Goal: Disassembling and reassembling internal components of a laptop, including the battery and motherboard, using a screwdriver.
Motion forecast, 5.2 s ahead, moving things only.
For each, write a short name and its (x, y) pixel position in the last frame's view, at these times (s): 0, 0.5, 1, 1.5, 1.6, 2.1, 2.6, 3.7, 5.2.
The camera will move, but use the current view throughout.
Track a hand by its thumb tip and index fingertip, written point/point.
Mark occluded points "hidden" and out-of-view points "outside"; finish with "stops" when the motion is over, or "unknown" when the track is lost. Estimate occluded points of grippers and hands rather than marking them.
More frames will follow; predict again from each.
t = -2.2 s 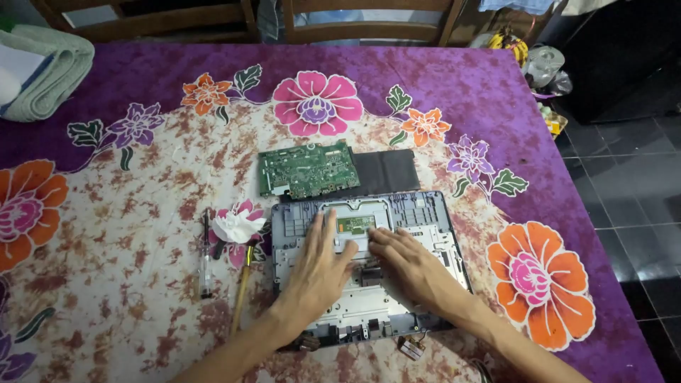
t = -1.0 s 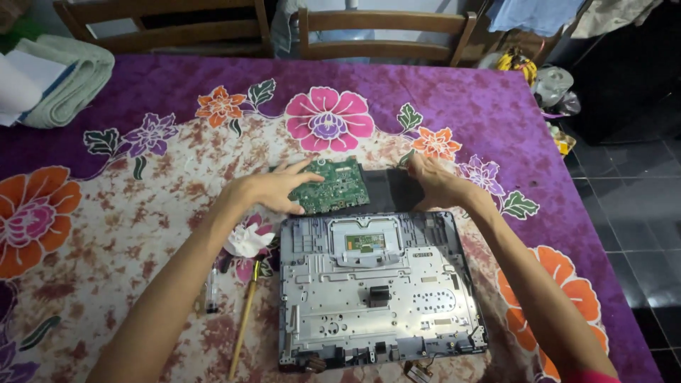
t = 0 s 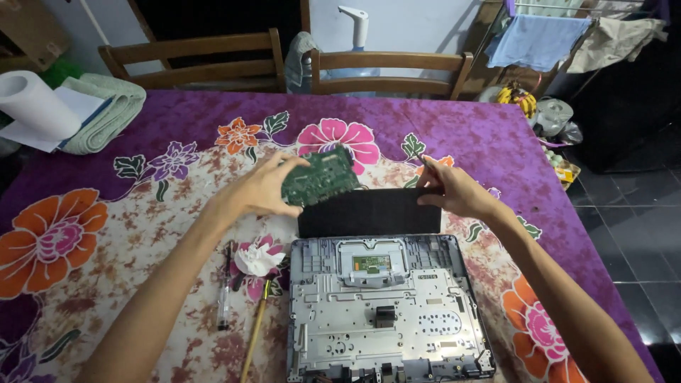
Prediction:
green laptop motherboard: (314, 178) (326, 197) (325, 208) stops
flat black laptop battery: (370, 212) (428, 245) (430, 273) (377, 267) stops
red-handled screwdriver: (426, 165) (469, 319) (525, 382) hidden hidden hidden hidden hidden hidden
left hand: (299, 217)/(308, 166) (309, 231)/(320, 186) (329, 226)/(338, 221) (303, 272)/(299, 247) (303, 273)/(300, 248) (306, 271)/(303, 253) (304, 266)/(307, 244) (317, 297)/(319, 252) (330, 304)/(329, 256)
right hand: (419, 203)/(420, 182) (472, 278)/(477, 282) (517, 325)/(521, 322) (455, 284)/(461, 293) (457, 287)/(463, 299) (468, 285)/(460, 288) (432, 308)/(442, 264) (447, 279)/(445, 273) (454, 282)/(443, 237)

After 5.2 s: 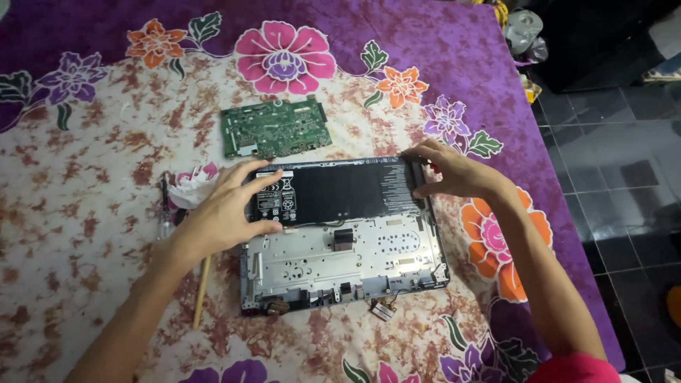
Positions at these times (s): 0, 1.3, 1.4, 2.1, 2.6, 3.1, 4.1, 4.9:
left hand: (283, 229)/(280, 179) (313, 204)/(310, 181) (314, 203)/(311, 181) (313, 195)/(313, 184) (312, 193)/(314, 189) (305, 195)/(314, 196) (271, 178)/(271, 177) (288, 195)/(287, 196)
right hand: (414, 198)/(404, 153) (336, 193)/(325, 200) (334, 191)/(323, 199) (335, 191)/(323, 194) (336, 192)/(325, 196) (337, 194)/(327, 200) (341, 192)/(330, 190) (332, 199)/(325, 198)

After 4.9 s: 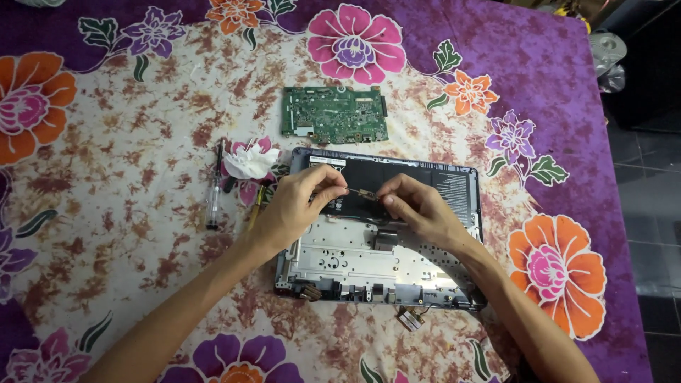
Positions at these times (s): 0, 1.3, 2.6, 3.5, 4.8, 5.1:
red-handled screwdriver: (373, 197) (373, 198) (336, 167) (307, 183) (313, 163) (315, 168)
left hand: (344, 186)/(342, 187) (341, 192)/(346, 165) (318, 194)/(316, 148) (316, 193)/(315, 150) (296, 187)/(309, 160) (306, 189)/(308, 147)
right hand: (385, 199)/(377, 197) (383, 200)/(375, 198) (332, 169)/(325, 168) (304, 193)/(290, 181) (294, 176)/(310, 184) (298, 180)/(314, 185)

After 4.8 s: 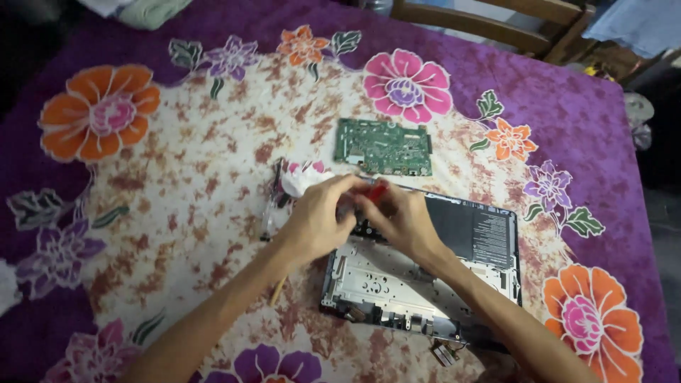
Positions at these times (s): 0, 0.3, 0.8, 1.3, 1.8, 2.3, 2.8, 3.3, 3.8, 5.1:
left hand: (354, 214)/(369, 191) (365, 217)/(372, 180) (368, 228)/(375, 175) (361, 224)/(392, 171) (365, 227)/(387, 180) (366, 231)/(390, 177) (369, 226)/(379, 176) (358, 230)/(378, 176) (361, 228)/(377, 173) (369, 223)/(366, 229)
right hand: (356, 204)/(368, 213) (359, 208)/(371, 214) (357, 210)/(368, 206) (365, 221)/(369, 215) (370, 225)/(374, 216) (357, 225)/(366, 220) (372, 207)/(376, 212) (364, 221)/(368, 215) (357, 219)/(360, 210) (374, 219)/(366, 219)

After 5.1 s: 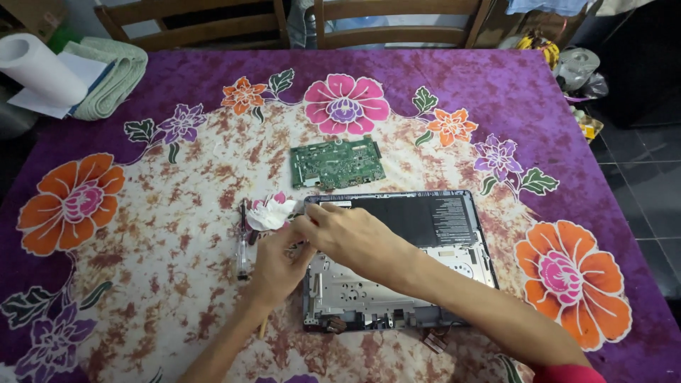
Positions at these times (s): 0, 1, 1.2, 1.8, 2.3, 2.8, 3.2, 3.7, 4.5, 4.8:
right hand: (321, 230)/(312, 232) (319, 237)/(320, 233) (317, 235)/(316, 230) (316, 238)/(321, 229) (322, 238)/(315, 234) (318, 240)/(305, 237) (324, 236)/(317, 237) (312, 240)/(311, 231) (320, 238)/(325, 237) (319, 235)/(317, 238)

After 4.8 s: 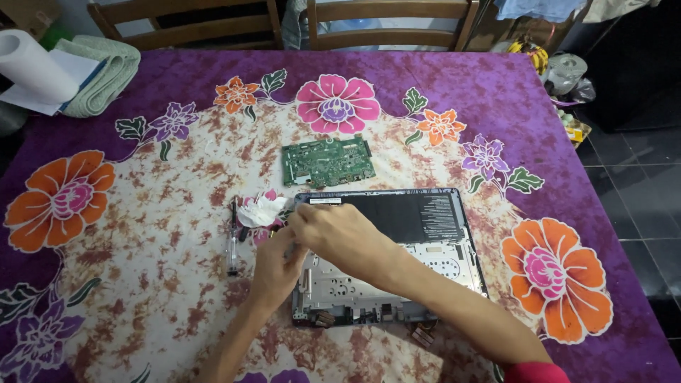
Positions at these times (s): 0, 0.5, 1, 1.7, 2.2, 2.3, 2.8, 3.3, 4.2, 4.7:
left hand: (308, 239)/(313, 236) (304, 236)/(313, 234) (307, 239)/(312, 237) (308, 241)/(313, 237) (303, 236)/(311, 236) (307, 239)/(314, 234) (307, 238)/(312, 237) (302, 237)/(308, 236) (299, 244)/(301, 243) (309, 241)/(310, 243)
right hand: (309, 230)/(306, 232) (301, 244)/(294, 226) (308, 229)/(306, 231) (314, 233)/(306, 231) (310, 231)/(289, 230) (313, 229)/(300, 230) (305, 232)/(299, 229) (311, 231)/(307, 235) (305, 237)/(281, 224) (311, 222)/(308, 226)

